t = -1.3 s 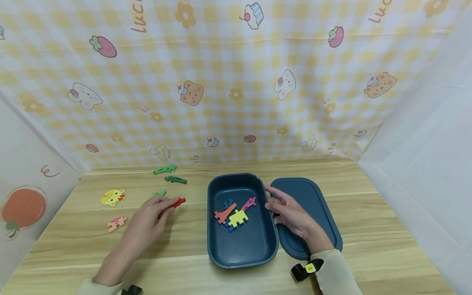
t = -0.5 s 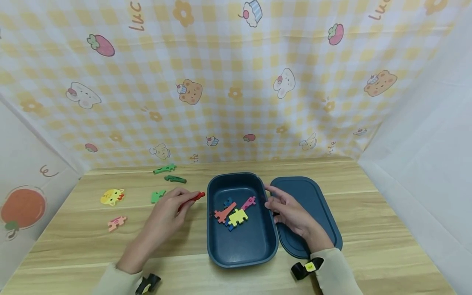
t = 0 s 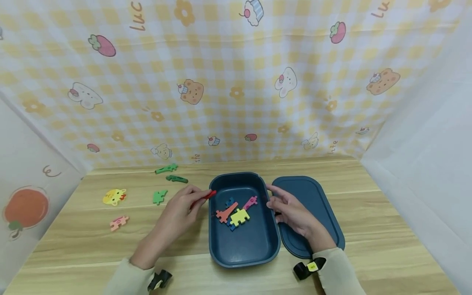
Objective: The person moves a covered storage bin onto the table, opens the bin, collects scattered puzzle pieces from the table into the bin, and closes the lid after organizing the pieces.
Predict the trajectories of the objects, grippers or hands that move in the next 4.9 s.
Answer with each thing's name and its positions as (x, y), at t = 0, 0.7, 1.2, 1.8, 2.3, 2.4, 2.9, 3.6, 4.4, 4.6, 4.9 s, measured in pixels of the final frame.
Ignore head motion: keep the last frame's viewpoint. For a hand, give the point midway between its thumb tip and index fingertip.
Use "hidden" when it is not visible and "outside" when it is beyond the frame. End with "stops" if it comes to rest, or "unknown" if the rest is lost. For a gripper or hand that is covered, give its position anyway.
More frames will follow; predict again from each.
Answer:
long red puzzle piece: (209, 195) (226, 192) (237, 195) (240, 200) (241, 204) (241, 203) (231, 210) stops
left hand: (204, 197) (225, 195) (236, 197) (238, 201) (238, 201) (239, 201) (229, 193) (186, 186) (161, 190) (161, 192) (159, 194)

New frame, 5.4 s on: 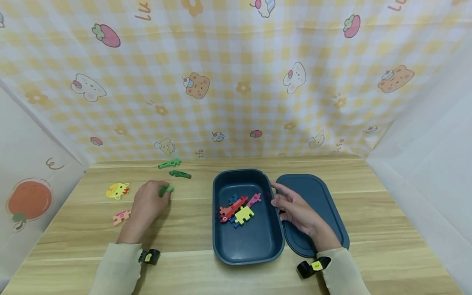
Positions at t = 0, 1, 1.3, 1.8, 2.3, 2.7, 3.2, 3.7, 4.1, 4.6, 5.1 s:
wide green puzzle piece: (166, 190) (171, 185) (176, 184) (187, 184) (199, 184) (209, 187) (220, 193) (229, 199) (236, 211) (229, 240) (229, 240)
left hand: (165, 189) (170, 183) (178, 182) (189, 184) (200, 184) (212, 188) (222, 195) (231, 201) (236, 204) (231, 200) (202, 191)

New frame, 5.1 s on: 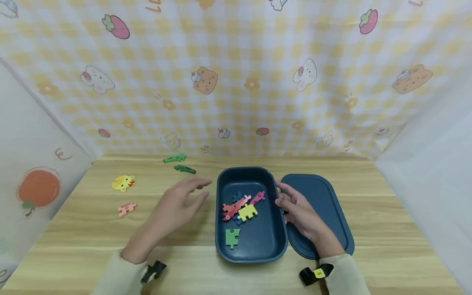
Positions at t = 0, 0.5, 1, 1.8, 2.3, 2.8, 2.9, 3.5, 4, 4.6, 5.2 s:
salmon pink puzzle piece: (128, 209) (128, 209) (128, 209) (127, 208) (128, 206) (129, 205) (129, 205) (134, 204) (140, 203) (155, 196) (172, 192)
left hand: (206, 187) (165, 199) (137, 204) (128, 207) (128, 205) (128, 206) (129, 206) (136, 204) (144, 201) (161, 194) (176, 188)

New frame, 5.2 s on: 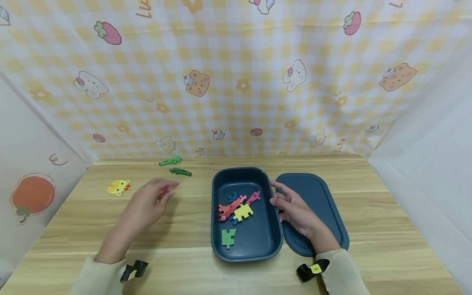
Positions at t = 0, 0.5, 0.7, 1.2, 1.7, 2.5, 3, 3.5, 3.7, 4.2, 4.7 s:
salmon pink puzzle piece: (165, 192) (174, 189) (179, 188) (187, 186) (203, 185) (219, 197) (220, 200) (230, 203) (232, 204) (252, 229) (252, 229)
left hand: (171, 190) (181, 187) (187, 186) (193, 187) (210, 184) (226, 196) (229, 199) (237, 203) (238, 204) (236, 200) (221, 190)

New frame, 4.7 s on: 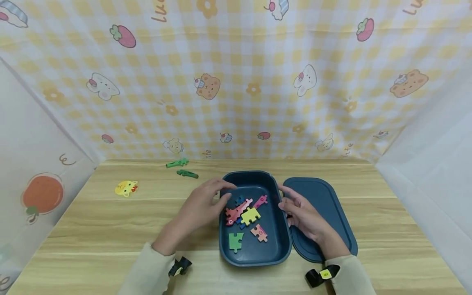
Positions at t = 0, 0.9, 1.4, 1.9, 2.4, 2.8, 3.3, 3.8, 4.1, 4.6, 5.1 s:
yellow animal-head puzzle piece: (126, 188) hidden hidden (132, 186) (133, 186) (136, 187) (143, 187) (151, 187) (157, 189) (166, 190) (175, 192)
left hand: (230, 193) (152, 176) (138, 182) (130, 183) (132, 184) (136, 186) (145, 186) (155, 184) (158, 187) (169, 189) (177, 191)

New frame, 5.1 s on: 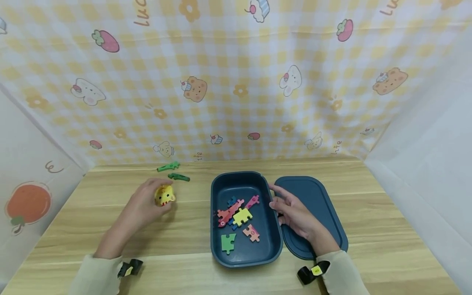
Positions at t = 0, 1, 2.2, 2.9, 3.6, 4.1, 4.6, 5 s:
yellow animal-head puzzle piece: (164, 195) (174, 195) (196, 196) (220, 198) (237, 214) (237, 241) stops
left hand: (168, 194) (179, 193) (202, 194) (226, 200) (240, 210) (229, 199) (196, 178) (180, 180)

